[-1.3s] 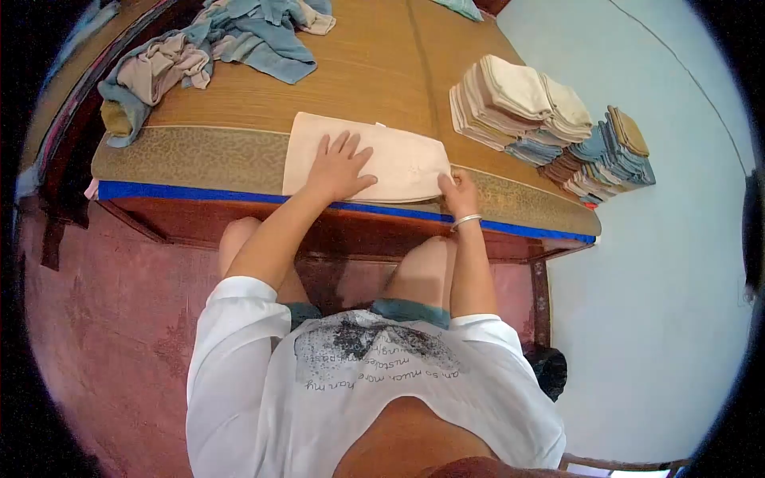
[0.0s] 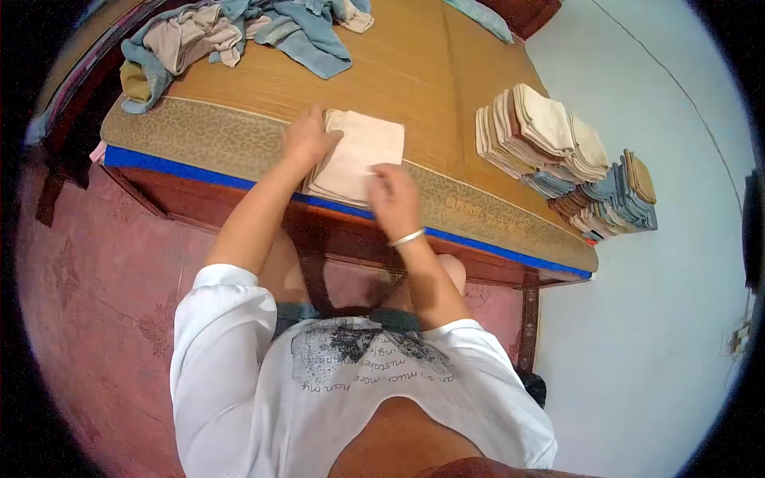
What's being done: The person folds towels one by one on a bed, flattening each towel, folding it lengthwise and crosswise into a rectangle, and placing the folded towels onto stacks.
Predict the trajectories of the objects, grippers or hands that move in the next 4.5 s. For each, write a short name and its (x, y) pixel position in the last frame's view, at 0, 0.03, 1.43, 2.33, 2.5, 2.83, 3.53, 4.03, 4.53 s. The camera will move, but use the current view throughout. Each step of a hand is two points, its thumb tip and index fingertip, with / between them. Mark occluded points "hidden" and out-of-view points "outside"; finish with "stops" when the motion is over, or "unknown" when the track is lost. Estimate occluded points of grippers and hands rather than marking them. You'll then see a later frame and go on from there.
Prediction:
cream towel: (356, 157) (357, 159) (415, 205) (609, 260) (650, 188) (606, 159) (606, 163) (613, 137) (604, 172)
left hand: (338, 129)/(321, 106) (338, 132)/(321, 108) (333, 142)/(332, 134) (451, 193)/(453, 183) (454, 193)/(457, 184) stops
right hand: (367, 184)/(372, 173) (383, 180)/(387, 173) (434, 233)/(427, 228) (629, 253)/(622, 248) (663, 196)/(657, 190) (612, 174)/(609, 170) (615, 163)/(613, 164) (626, 145)/(624, 140) (606, 181)/(604, 178)

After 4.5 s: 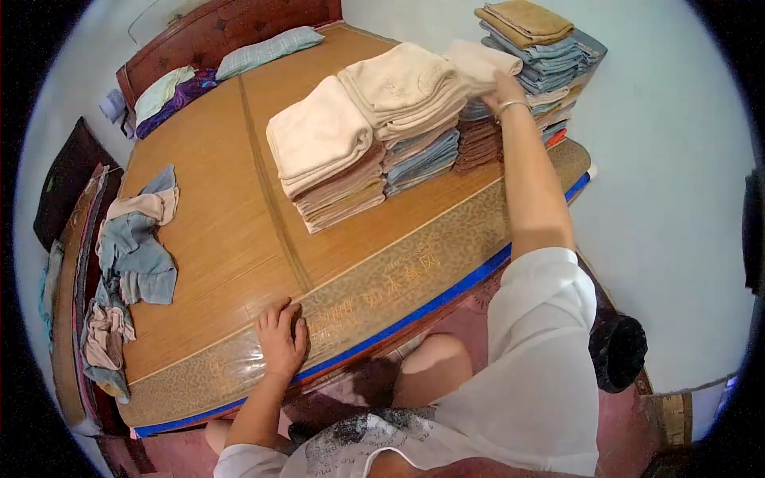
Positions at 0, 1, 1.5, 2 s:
left hand: (299, 322)/(296, 308) (299, 322)/(296, 310) (298, 322)/(285, 305) (305, 346)/(291, 320)
right hand: (494, 71)/(491, 69) (490, 114)/(501, 98) (325, 322)/(327, 288) (312, 337)/(309, 309)

